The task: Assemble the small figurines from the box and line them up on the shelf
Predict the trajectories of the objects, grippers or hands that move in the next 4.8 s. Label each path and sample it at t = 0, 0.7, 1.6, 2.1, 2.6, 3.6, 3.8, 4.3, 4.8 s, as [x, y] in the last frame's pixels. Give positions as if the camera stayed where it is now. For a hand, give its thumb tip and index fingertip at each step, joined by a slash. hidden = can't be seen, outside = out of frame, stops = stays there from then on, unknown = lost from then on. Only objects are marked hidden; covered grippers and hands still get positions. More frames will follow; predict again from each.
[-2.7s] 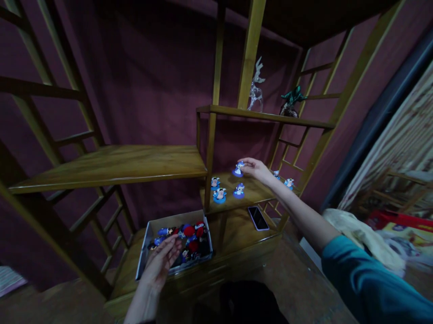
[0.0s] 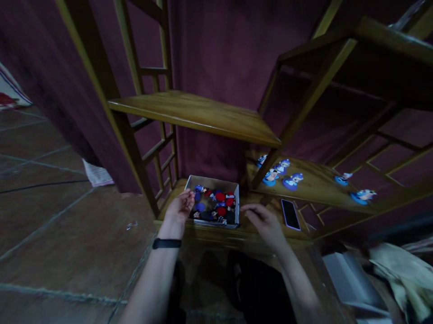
round purple figurine base: [201, 207] hidden [208, 198] [186, 189] [186, 188] [205, 193] [207, 194] stops
small purple and white figurine: hidden [187, 213] [187, 213] [187, 213] [187, 212] [217, 192] stops
left hand: [192, 196]/[190, 190] [181, 191]/[179, 186] [209, 197]/[208, 195] [187, 189]/[186, 188] [187, 189]/[185, 187] [205, 194]/[205, 192] [207, 193]/[207, 192] [211, 192]/[210, 191] [211, 192]/[210, 195]

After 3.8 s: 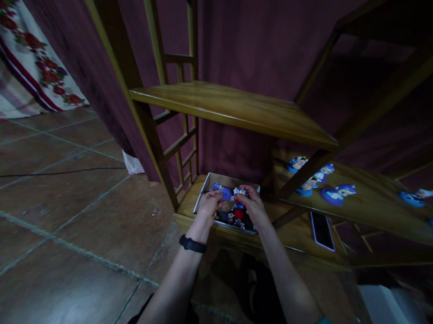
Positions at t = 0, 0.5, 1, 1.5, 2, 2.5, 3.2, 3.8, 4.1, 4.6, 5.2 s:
left hand: [226, 194]/[226, 192] [230, 193]/[229, 192] [230, 192]/[229, 196] [230, 191]/[228, 198] [233, 197]/[231, 196] [231, 197]/[229, 196] [231, 197]/[230, 197] [233, 198]/[231, 198] [235, 198]/[233, 196] [232, 196]/[230, 195] [230, 197]/[228, 195]
right hand: [239, 195]/[240, 187] [236, 197]/[235, 188] [237, 197]/[235, 187] [238, 198]/[235, 187] [238, 198]/[235, 188] [239, 198]/[234, 188] [237, 198]/[233, 188] [238, 198]/[234, 188] [240, 198]/[236, 187] [237, 197]/[237, 183] [234, 198]/[231, 191]

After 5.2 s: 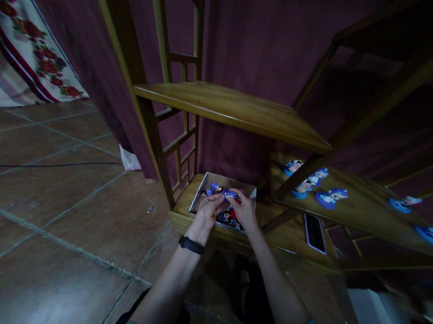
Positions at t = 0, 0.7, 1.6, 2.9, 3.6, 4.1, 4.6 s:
small purple and white figurine: [231, 194] [231, 194] [233, 203] [229, 193] [231, 192] [234, 197] [224, 188]

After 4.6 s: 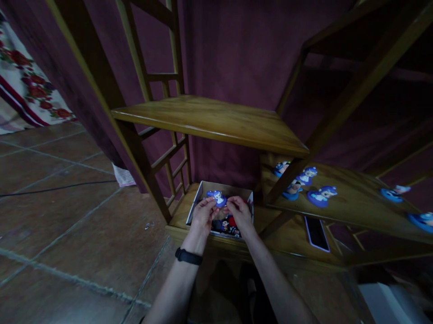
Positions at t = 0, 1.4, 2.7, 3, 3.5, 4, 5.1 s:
round purple figurine base: [221, 203] [231, 206] [226, 207] [227, 207] [227, 200] stops
small purple and white figurine: [218, 196] [233, 212] [226, 200] [227, 200] [228, 206] stops
left hand: [218, 201]/[215, 200] [231, 211]/[232, 200] [226, 205]/[224, 200] [227, 204]/[224, 201] [223, 202]/[222, 200] [227, 202]/[227, 199] [228, 204]/[227, 202]
right hand: [228, 202]/[228, 201] [237, 204]/[236, 203] [230, 205]/[228, 201] [230, 205]/[228, 201] [231, 206]/[229, 196] [233, 204]/[231, 198] [233, 203]/[229, 200]

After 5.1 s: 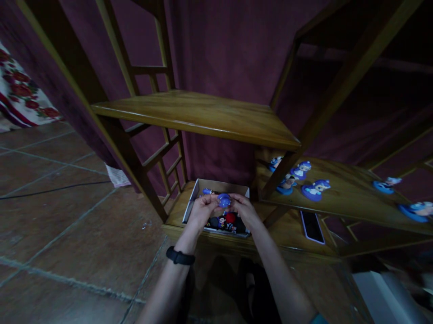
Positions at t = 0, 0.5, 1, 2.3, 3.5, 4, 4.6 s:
round purple figurine base: [224, 199] [222, 203] [218, 201] [218, 204] stops
small purple and white figurine: [226, 204] [223, 197] [227, 199] [219, 197] [216, 197] stops
left hand: [223, 201]/[223, 199] [224, 206]/[222, 198] [225, 208]/[224, 197] [225, 209]/[223, 201] [215, 202]/[216, 200] [215, 202]/[215, 201] [211, 199]/[212, 199]
right hand: [229, 200]/[225, 197] [226, 200]/[226, 197] [226, 203]/[224, 194] [225, 202]/[224, 193] [223, 202]/[220, 194] [223, 204]/[220, 196] [227, 197]/[229, 184]

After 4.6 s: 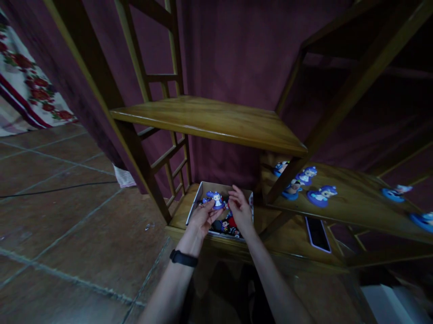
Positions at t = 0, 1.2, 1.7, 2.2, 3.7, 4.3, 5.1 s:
small purple and white figurine: [217, 199] [217, 200] [217, 199] [216, 198] [226, 203] [224, 200] [220, 200]
right hand: [231, 201]/[233, 187] [222, 213]/[222, 202] [228, 208]/[229, 196] [225, 207]/[227, 191] [225, 207]/[223, 196] [225, 207]/[224, 195] [227, 204]/[224, 200]

